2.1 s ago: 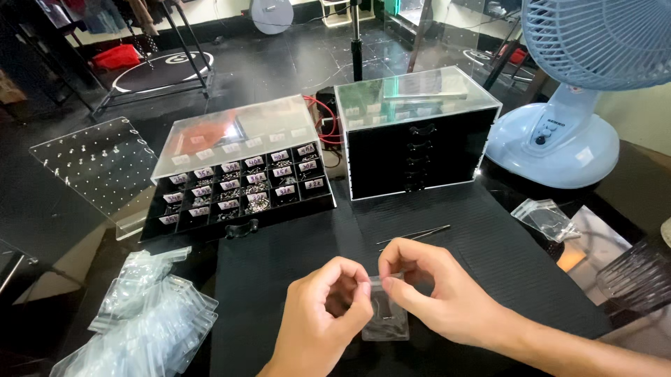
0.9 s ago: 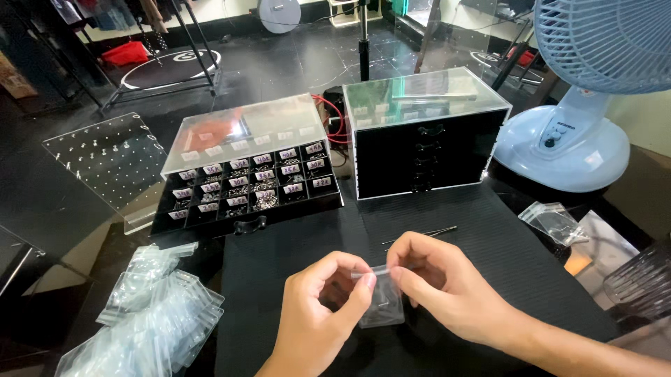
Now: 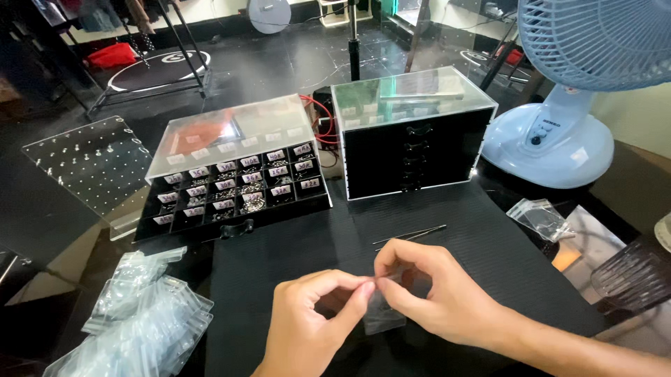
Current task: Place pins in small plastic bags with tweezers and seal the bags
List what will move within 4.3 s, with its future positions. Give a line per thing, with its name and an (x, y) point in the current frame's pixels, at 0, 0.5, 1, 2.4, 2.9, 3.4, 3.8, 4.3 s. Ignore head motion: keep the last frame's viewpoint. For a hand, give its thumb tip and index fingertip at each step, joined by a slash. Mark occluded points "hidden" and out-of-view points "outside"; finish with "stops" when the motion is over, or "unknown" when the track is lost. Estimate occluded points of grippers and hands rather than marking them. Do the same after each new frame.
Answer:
small clear zip bag: (384, 308) (546, 218) (538, 218) stops
small clear zip bag: hidden hidden hidden (302, 351) (381, 302) (374, 316) (372, 315) (363, 305)
left hand: (371, 288)/(374, 297) (361, 289)/(371, 295) (159, 312)/(173, 323) (281, 334)/(290, 327) (369, 285)/(372, 264) (354, 296)/(370, 316) (393, 337)/(368, 306) (378, 313)/(370, 271)
right hand: (379, 281)/(384, 291) (535, 198)/(543, 207) (505, 213)/(513, 209) (389, 300)/(380, 300) (386, 281)/(392, 293) (388, 311)/(390, 317) (382, 295)/(387, 303) (388, 294)/(394, 296)

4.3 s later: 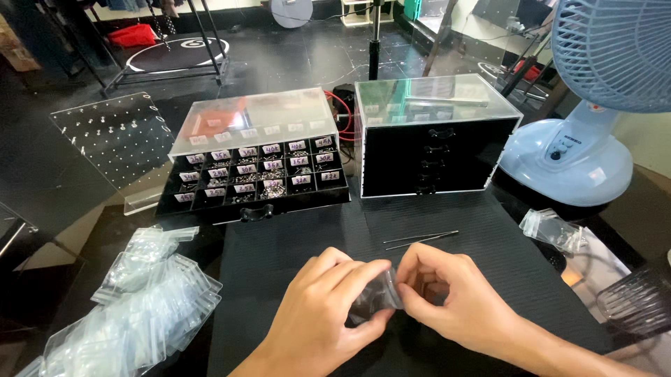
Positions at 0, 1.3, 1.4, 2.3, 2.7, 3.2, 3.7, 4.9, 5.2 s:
metal tweezers: (421, 238) (342, 171) (307, 161) (298, 157) (289, 161) (286, 152) (288, 157) (426, 220) (421, 236)
small clear zip bag: (375, 297) (343, 271) (342, 273) (348, 276) (350, 278) (348, 277) (348, 278) (357, 279) (361, 288)
left hand: (389, 306)/(387, 265) (359, 282)/(356, 254) (357, 282)/(355, 255) (360, 287)/(356, 261) (361, 288)/(358, 263) (360, 290)/(356, 265) (361, 289)/(357, 265) (378, 281)/(363, 253) (386, 292)/(363, 275)
right hand: (399, 290)/(405, 292) (357, 173)/(353, 176) (314, 161)/(316, 167) (292, 159)/(309, 172) (288, 155)/(307, 173) (284, 152)/(304, 167) (286, 158)/(305, 177) (429, 222)/(431, 224) (420, 240)/(429, 235)

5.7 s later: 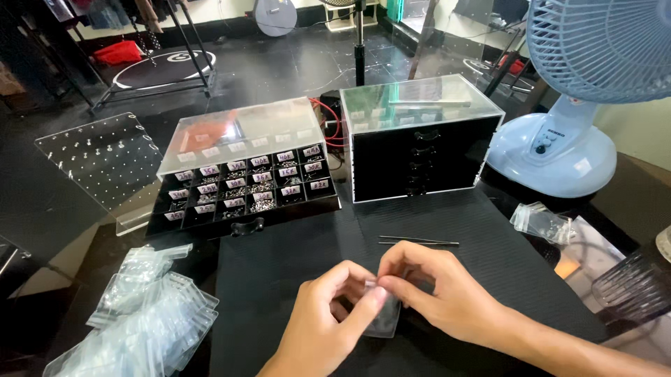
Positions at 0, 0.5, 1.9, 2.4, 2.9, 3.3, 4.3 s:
small clear zip bag: (382, 311) (382, 315) (405, 291) (492, 255) (548, 232) stops
small clear zip bag: hidden hidden hidden hidden hidden (159, 248) (380, 353)
left hand: (383, 292)/(379, 296) (377, 291)/(371, 308) (375, 291)/(387, 276) (239, 308)/(245, 320) (146, 233)/(159, 232) (171, 250)/(147, 261) (398, 335)/(378, 320)
right hand: (381, 281)/(383, 286) (381, 287)/(386, 297) (416, 262)/(417, 271) unknown

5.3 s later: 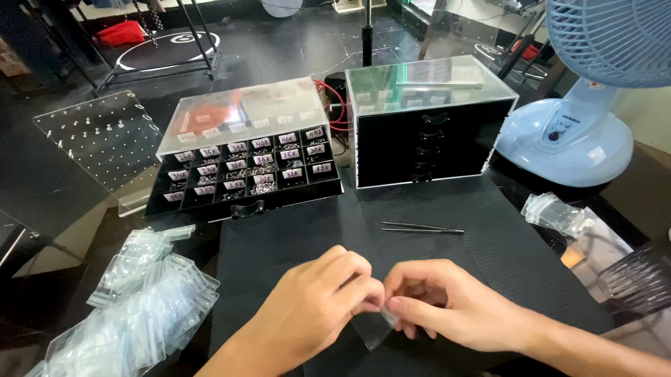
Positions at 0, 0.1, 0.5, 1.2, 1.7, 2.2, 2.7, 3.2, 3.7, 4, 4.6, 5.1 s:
metal tweezers: (423, 228) (423, 228) (423, 228) (423, 228) (423, 228) (423, 228) (425, 226) (420, 227) (320, 127) (294, 153) (288, 153) (288, 150)
small clear zip bag: (374, 325) (379, 326) (384, 334) (374, 299) (375, 301) (378, 293) (345, 263) (325, 242) (329, 248) (329, 255) (330, 251) (328, 250)
left hand: (379, 293)/(370, 301) (380, 293)/(373, 305) (388, 298)/(375, 314) (402, 327)/(386, 274) (398, 316)/(388, 276) (400, 315)/(383, 268) (368, 281)/(356, 242) (346, 257)/(335, 227) (348, 262)/(337, 232) (349, 266)/(339, 237) (348, 267)/(337, 234) (345, 262)/(333, 230)
right hand: (389, 303)/(388, 313) (391, 303)/(389, 313) (398, 308)/(403, 320) (391, 296)/(401, 303) (391, 294)/(407, 303) (393, 289)/(406, 299) (449, 238)/(448, 233) (433, 231)/(432, 230) (337, 132)/(322, 131) (295, 154)/(298, 161) stops

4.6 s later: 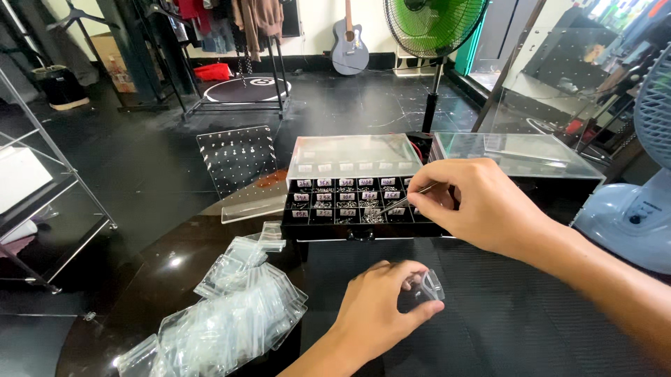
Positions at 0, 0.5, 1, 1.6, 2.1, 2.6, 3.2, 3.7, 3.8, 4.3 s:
metal tweezers: (409, 198) (409, 196) (461, 234) (484, 277) (495, 273) stops
small clear zip bag: (420, 290) (420, 288) (421, 284) (437, 303) (481, 335) (483, 337) (480, 337) (480, 320) (478, 324) (599, 321)
left hand: (440, 307)/(427, 275) (438, 303)/(424, 271) (443, 294)/(425, 267) (442, 290)/(425, 287) (469, 316)/(459, 320) (468, 318)/(467, 323) (469, 320)/(465, 320) (458, 304)/(460, 312) (458, 306)/(457, 318) (461, 320)/(473, 317)
right hand: (416, 199)/(418, 206) (413, 198)/(416, 204) (478, 229)/(475, 237) (495, 277)/(490, 273) (479, 308)/(475, 316) (477, 319)/(481, 323) (477, 313)/(478, 322) (484, 301)/(485, 312) (483, 309)/(483, 314) (578, 294)/(585, 304)

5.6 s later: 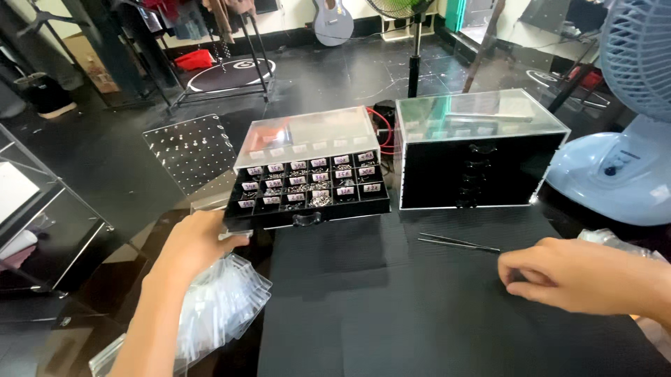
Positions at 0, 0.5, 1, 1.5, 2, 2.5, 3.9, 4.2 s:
small clear zip bag: (225, 225) (208, 195) (394, 325) (402, 309) (418, 314) (416, 330) (389, 280) (382, 275)
left hand: (244, 238)/(231, 232) (172, 192)/(184, 194) (391, 287)/(402, 303) (409, 283)/(431, 288) (414, 294)/(424, 292) (402, 298)/(414, 316) (407, 283)/(403, 257) (397, 279)/(393, 257)
right hand: (514, 290)/(521, 296) (498, 294)/(502, 303) (438, 300)/(410, 286) (420, 307)/(429, 309) (426, 300)/(426, 317) (428, 314)/(433, 326) (465, 248)/(462, 240) (466, 243)/(465, 242)

